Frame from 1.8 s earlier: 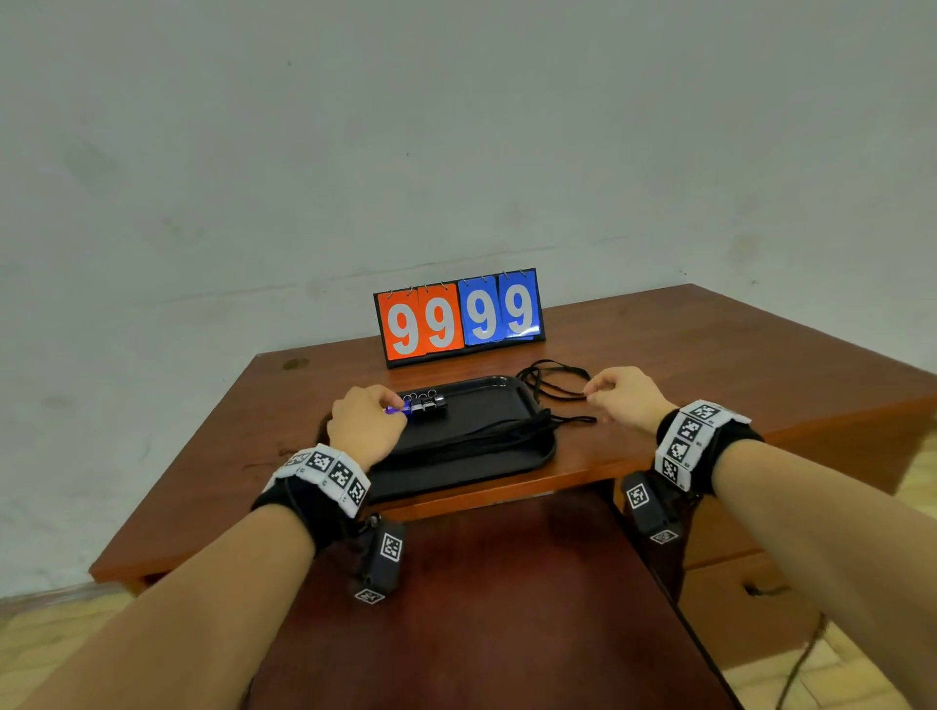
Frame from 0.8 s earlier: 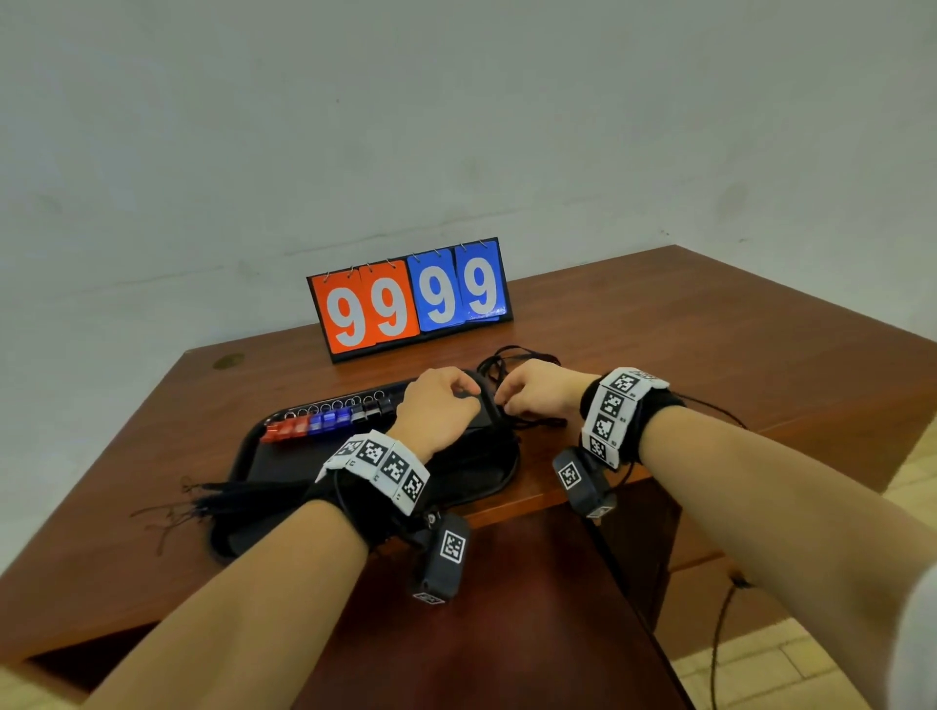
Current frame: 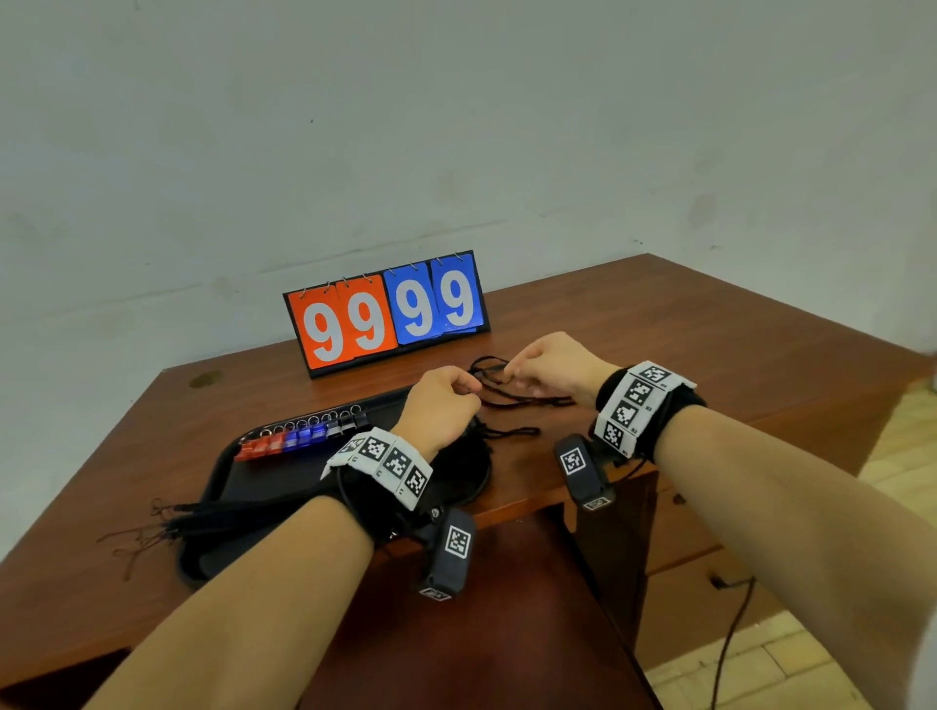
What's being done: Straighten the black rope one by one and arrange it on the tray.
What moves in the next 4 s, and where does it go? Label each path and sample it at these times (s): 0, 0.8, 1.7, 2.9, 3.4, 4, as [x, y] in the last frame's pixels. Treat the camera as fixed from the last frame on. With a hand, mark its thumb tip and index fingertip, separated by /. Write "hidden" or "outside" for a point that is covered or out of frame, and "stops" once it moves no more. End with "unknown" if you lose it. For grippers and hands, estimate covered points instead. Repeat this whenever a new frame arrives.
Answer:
black rope: [489, 389] [537, 381] [545, 385] [290, 426] [330, 484] [337, 485]
left hand: [475, 398]/[482, 388] [545, 385]/[547, 388] [379, 351]/[381, 339] [116, 475]/[112, 469] [151, 521]/[161, 516] [170, 528]/[175, 528]
right hand: [519, 371]/[507, 377] [550, 360]/[536, 352] [506, 344]/[496, 346] [433, 387]/[429, 397] [470, 434]/[464, 438] [469, 446]/[465, 451]

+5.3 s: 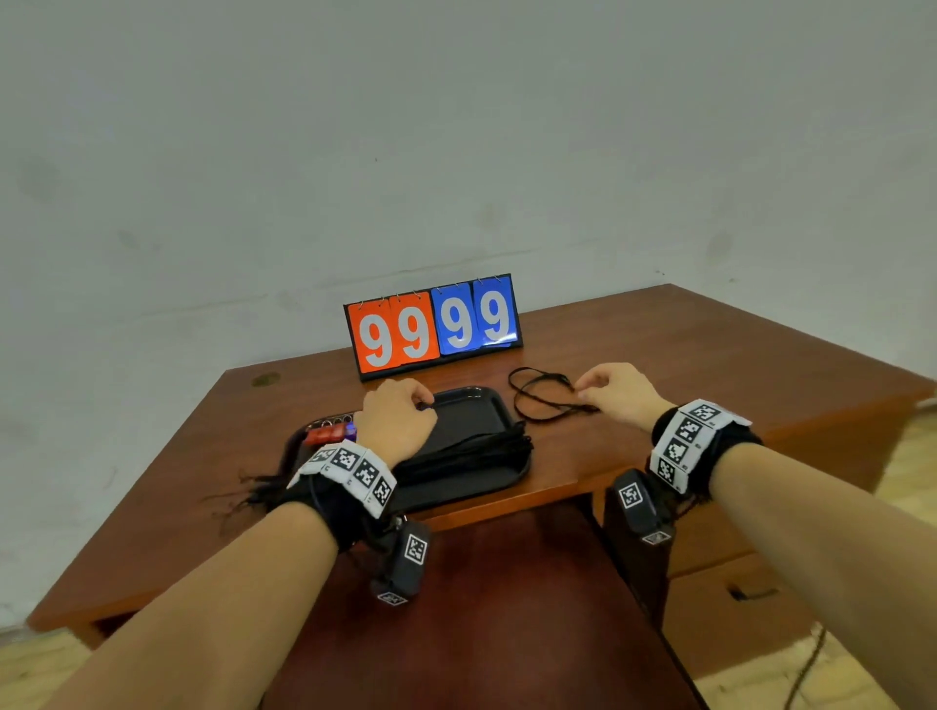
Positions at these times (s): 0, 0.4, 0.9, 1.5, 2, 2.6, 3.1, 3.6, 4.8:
black rope: [545, 395] [545, 395] [581, 408] [590, 409] [589, 373] [591, 367] [498, 331] [378, 382] [402, 462]
left hand: [432, 411]/[436, 403] [547, 391]/[556, 390] [591, 392]/[580, 377] [592, 393]/[584, 393] [598, 335]/[604, 333] [513, 307]/[517, 302] [394, 319]/[399, 319] [249, 392]/[255, 393] [263, 479]/[269, 484]
right hand: [580, 392]/[575, 389] [617, 385]/[610, 378] [605, 384]/[602, 372] [612, 387]/[605, 376] [599, 319]/[585, 320] [558, 315]/[547, 315] [506, 323]/[498, 324] [484, 368]/[476, 367] [517, 424]/[513, 430]

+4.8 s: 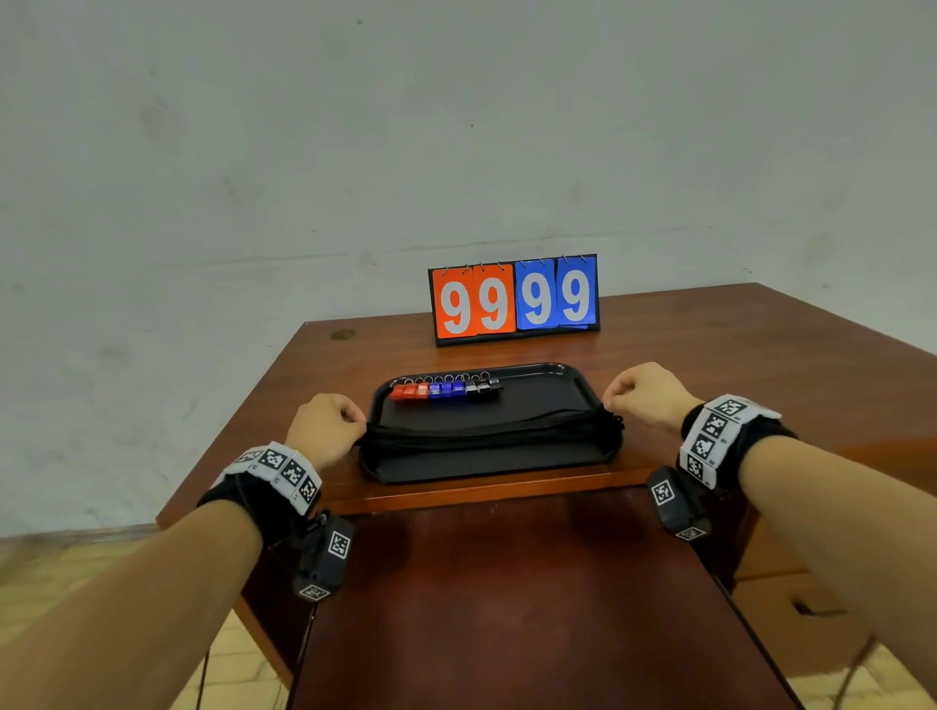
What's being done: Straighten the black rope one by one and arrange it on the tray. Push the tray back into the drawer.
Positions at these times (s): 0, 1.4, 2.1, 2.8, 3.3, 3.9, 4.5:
black tray: [489, 422] [490, 423] [489, 423] [489, 433] [496, 479] [519, 579] [522, 645]
left hand: [358, 425]/[364, 429] [382, 438]/[389, 436] [374, 411]/[374, 417] [377, 413]/[379, 414] [358, 459]/[371, 454] [331, 556]/[347, 536] [338, 617]/[347, 587]
right hand: [608, 404]/[605, 409] [598, 416]/[575, 416] [591, 382]/[586, 386] [602, 399]/[590, 401] [627, 447]/[613, 444] [711, 539]/[672, 516] [712, 593]/[664, 555]

